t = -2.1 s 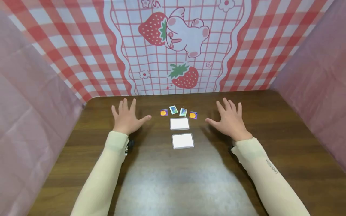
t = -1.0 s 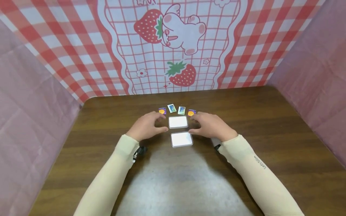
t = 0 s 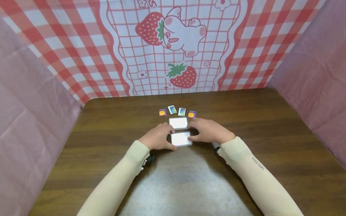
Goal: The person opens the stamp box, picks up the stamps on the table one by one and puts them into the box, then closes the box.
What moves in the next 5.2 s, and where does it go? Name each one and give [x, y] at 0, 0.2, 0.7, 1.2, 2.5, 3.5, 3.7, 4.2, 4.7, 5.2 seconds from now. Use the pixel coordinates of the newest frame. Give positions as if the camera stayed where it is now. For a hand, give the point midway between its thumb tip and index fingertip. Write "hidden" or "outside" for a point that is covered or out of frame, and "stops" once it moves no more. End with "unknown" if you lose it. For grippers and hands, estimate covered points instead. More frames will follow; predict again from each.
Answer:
clear plastic box lid: [181, 139] [181, 138] [181, 137] [181, 137] [180, 137] [181, 136] [181, 136] [182, 135] [187, 133] [189, 132]

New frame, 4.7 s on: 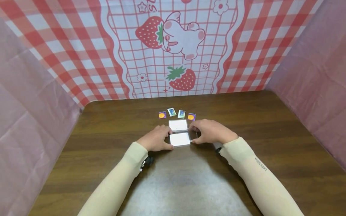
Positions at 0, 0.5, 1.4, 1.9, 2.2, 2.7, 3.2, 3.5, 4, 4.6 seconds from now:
clear plastic box lid: [187, 135] [189, 134] [204, 130] [214, 133] [219, 136] stops
right hand: [194, 137] [197, 135] [212, 132] [222, 134] [225, 137] [227, 139] [227, 138] [221, 132] [197, 129] [200, 130]

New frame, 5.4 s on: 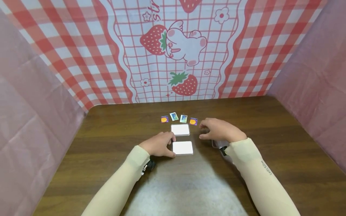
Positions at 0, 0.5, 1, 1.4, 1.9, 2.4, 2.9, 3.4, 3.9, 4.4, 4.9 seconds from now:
left hand: [179, 149] [179, 149] [177, 141] [176, 130] [179, 132] stops
right hand: [203, 133] [203, 133] [204, 132] [203, 132] [203, 134] [193, 131] [191, 130] [188, 132] stops

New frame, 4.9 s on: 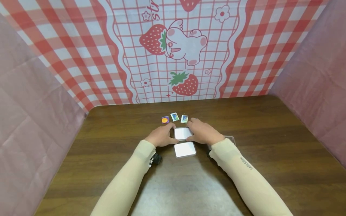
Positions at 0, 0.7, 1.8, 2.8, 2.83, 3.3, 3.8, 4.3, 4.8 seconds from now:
clear plastic box lid: [183, 133] [184, 133] [184, 133] [185, 131] [185, 131] [186, 131] [196, 125] [212, 125] [219, 126]
right hand: [190, 133] [190, 133] [189, 134] [190, 132] [190, 132] [191, 131] [202, 125] [217, 126] [223, 128]

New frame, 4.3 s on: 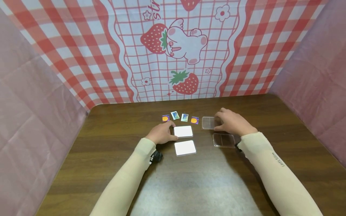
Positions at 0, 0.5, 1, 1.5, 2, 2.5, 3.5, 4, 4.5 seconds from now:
clear plastic box lid: [212, 123] [218, 125] stops
left hand: [180, 132] [180, 132] [180, 132] [180, 132] [179, 131] [180, 142] [181, 148] stops
right hand: [217, 124] [223, 127] [224, 127] [224, 128] [222, 123] [210, 118] [207, 122] [195, 119] [189, 118]

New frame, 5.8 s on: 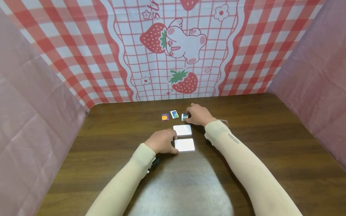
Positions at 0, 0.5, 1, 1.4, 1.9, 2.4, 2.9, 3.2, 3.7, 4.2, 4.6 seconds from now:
blue-green stamp with white border: [185, 117] [192, 119] [192, 126] [192, 131] [190, 139] [189, 142] stops
right hand: [189, 117] [195, 119] [196, 127] [196, 133] [195, 139] [194, 142] [193, 143] [193, 144] [193, 144] [193, 144] [195, 138]

